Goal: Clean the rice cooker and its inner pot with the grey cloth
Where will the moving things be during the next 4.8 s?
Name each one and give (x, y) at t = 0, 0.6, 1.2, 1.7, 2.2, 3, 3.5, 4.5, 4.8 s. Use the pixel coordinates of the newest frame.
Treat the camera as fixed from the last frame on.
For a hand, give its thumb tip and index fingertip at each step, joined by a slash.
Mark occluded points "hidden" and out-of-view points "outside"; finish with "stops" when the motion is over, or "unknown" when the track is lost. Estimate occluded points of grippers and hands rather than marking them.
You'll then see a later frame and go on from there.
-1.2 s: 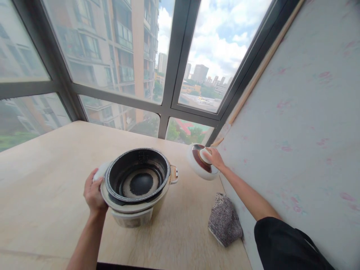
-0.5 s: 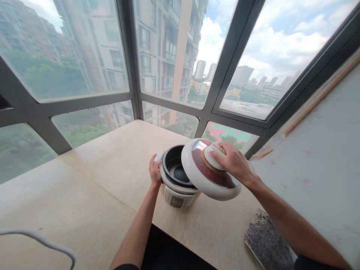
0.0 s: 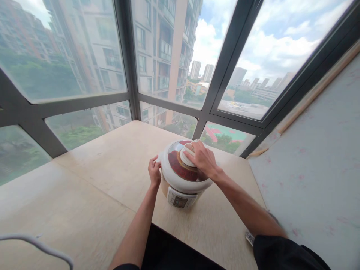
left hand: (160, 162)/(158, 157) (159, 161)/(158, 157) (158, 160)/(159, 157) (163, 151)/(162, 156) (162, 151)/(164, 155) (163, 151)/(165, 154) (163, 151)/(165, 155) (157, 155)/(159, 162) (159, 155)/(159, 162)
right hand: (185, 152)/(190, 147) (182, 153)/(187, 147) (183, 154)/(189, 149) (185, 152)/(185, 149) (181, 153)/(185, 150) (182, 155)/(182, 152) (185, 156)/(182, 147) (214, 163)/(214, 171) (214, 164)/(214, 171)

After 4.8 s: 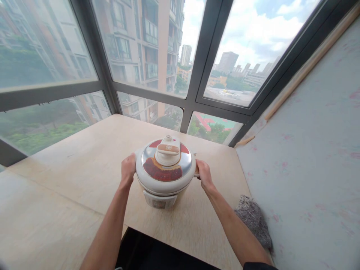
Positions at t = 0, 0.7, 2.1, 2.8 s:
white and maroon cooker lid: (166, 164) (200, 173) (238, 186) (249, 188)
white and tan rice cooker: (164, 185) (198, 193) (233, 205) (239, 208)
left hand: (134, 154)/(134, 163) (173, 162)/(171, 170) unknown
right hand: (196, 159)/(197, 166) (234, 171)/(232, 177) (286, 213)/(280, 224) (191, 215)/(194, 228)

